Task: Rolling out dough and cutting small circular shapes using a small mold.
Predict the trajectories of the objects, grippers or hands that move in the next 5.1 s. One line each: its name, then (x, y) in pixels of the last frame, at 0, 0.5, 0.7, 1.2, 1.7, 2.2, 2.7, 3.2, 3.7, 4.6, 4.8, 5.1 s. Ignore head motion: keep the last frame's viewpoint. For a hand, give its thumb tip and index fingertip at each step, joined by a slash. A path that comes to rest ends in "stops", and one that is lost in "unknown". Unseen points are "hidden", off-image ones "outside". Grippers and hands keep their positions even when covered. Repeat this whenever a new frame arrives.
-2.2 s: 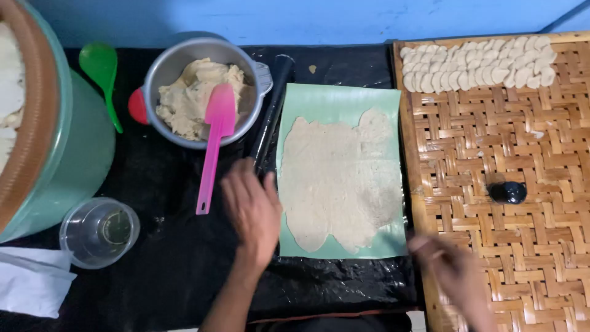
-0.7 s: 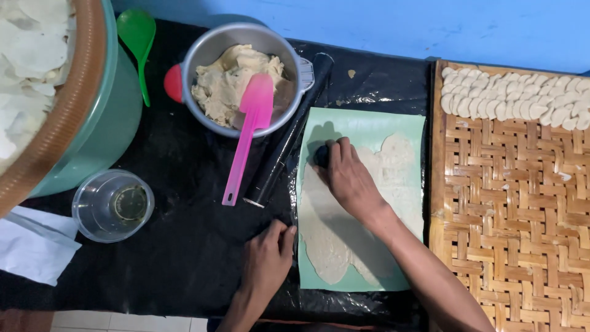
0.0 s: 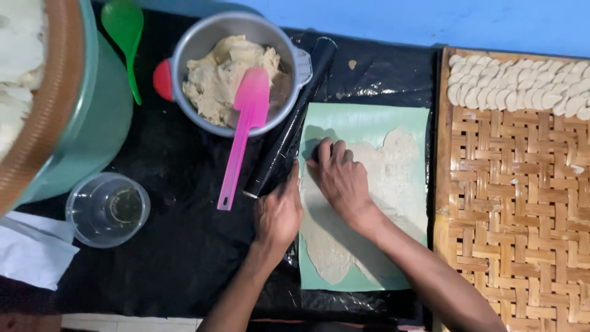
small black round mold: (319, 152) (362, 164) (352, 163) (338, 157) (346, 153) (372, 166) (364, 163) (367, 163) (391, 169) (387, 164) (387, 166) (416, 156)
right hand: (310, 162)/(331, 143) (352, 173)/(373, 150) (339, 173)/(359, 152) (330, 164)/(350, 150) (338, 159)/(356, 148) (360, 174)/(379, 158) (353, 167)/(371, 155) (359, 166)/(377, 160) (379, 176)/(399, 167) (373, 165)/(398, 158) (375, 168)/(395, 160) (406, 162)/(422, 144)

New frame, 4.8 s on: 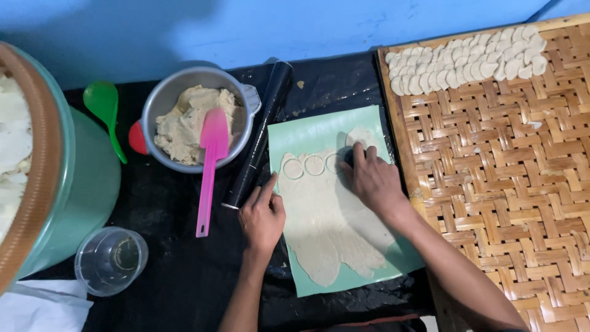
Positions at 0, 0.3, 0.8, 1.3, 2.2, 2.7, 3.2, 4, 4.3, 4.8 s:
small black round mold: (352, 158) (373, 142) (365, 140) (365, 138) (382, 162) (379, 157) (377, 155) (290, 191) stops
left hand: (272, 195)/(275, 174) (272, 194)/(276, 174) (272, 195)/(276, 174) (271, 196)/(275, 175) (273, 197)/(276, 176) (272, 197)/(277, 177) (272, 197)/(276, 177) (265, 192)/(264, 176) stops
right hand: (343, 163)/(361, 150) (367, 150)/(377, 130) (380, 154)/(367, 123) (356, 145)/(373, 137) (380, 172)/(390, 147) (371, 167)/(385, 152) (367, 166)/(388, 153) (293, 206)/(290, 175) (289, 204)/(296, 182) (288, 204)/(298, 179)

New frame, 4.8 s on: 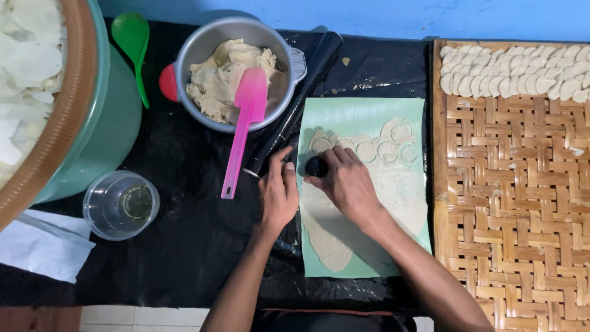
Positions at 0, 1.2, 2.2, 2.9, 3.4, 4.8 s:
small black round mold: (316, 167) (341, 171) (340, 171) (369, 177) (363, 178) (380, 172)
right hand: (308, 182)/(324, 159) (335, 186)/(348, 161) (335, 185)/(345, 160) (362, 189)/(377, 161) (357, 191)/(367, 161) (370, 182)/(386, 159)

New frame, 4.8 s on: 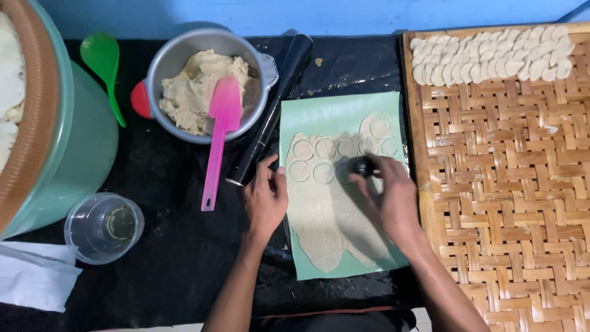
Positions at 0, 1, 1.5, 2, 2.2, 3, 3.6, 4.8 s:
small black round mold: (361, 167) (369, 171) (369, 170) (395, 161) (414, 165) (391, 173) (394, 168) (417, 250)
left hand: (281, 170)/(276, 158) (283, 170)/(278, 160) (282, 171)/(279, 160) (283, 171)/(280, 160) (284, 172)/(279, 161) (283, 171)/(280, 161) (284, 170)/(281, 162) (289, 259)/(297, 266)
right hand: (353, 178)/(367, 154) (364, 184)/(375, 157) (359, 181)/(377, 162) (387, 168)/(402, 151) (407, 172)/(425, 151) (391, 184)/(398, 159) (387, 179)/(404, 157) (420, 251)/(438, 251)

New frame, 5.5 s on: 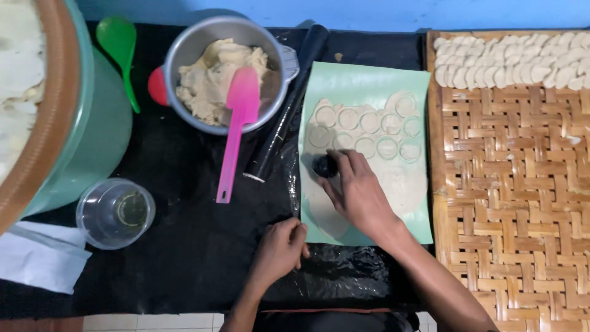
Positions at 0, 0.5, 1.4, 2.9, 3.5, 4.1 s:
small black round mold: (325, 166) (314, 156) (315, 156) (313, 179) (313, 178) (338, 169)
right hand: (324, 181)/(335, 150) (308, 169)/(324, 151) (312, 172)/(323, 149) (311, 193)/(317, 166) (313, 192)/(316, 166) (335, 183)/(344, 152)

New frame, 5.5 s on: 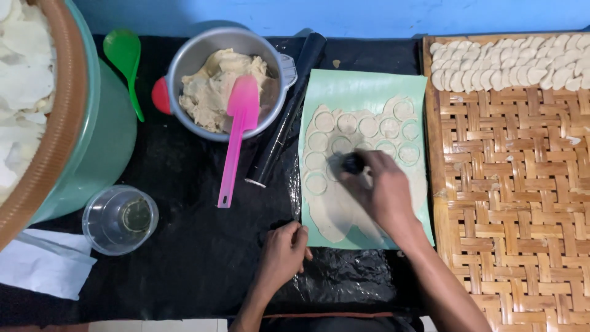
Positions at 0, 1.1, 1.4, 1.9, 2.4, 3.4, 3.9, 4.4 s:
small black round mold: (353, 163) (361, 172) (360, 172) (390, 163) (386, 175) (385, 172) (385, 171) (425, 166)
left hand: (307, 228)/(306, 243) (307, 229)/(307, 243) (308, 229)/(308, 242) (309, 229)/(307, 243) (308, 228)/(307, 244) (308, 228)/(308, 243) (309, 228)/(308, 243) (296, 220)/(303, 230)
right hand: (341, 181)/(352, 153) (352, 185)/(369, 165) (352, 185)/(368, 162) (375, 177)/(391, 154) (387, 191)/(393, 160) (379, 184)/(391, 159) (379, 181)/(392, 157) (416, 179)/(436, 153)

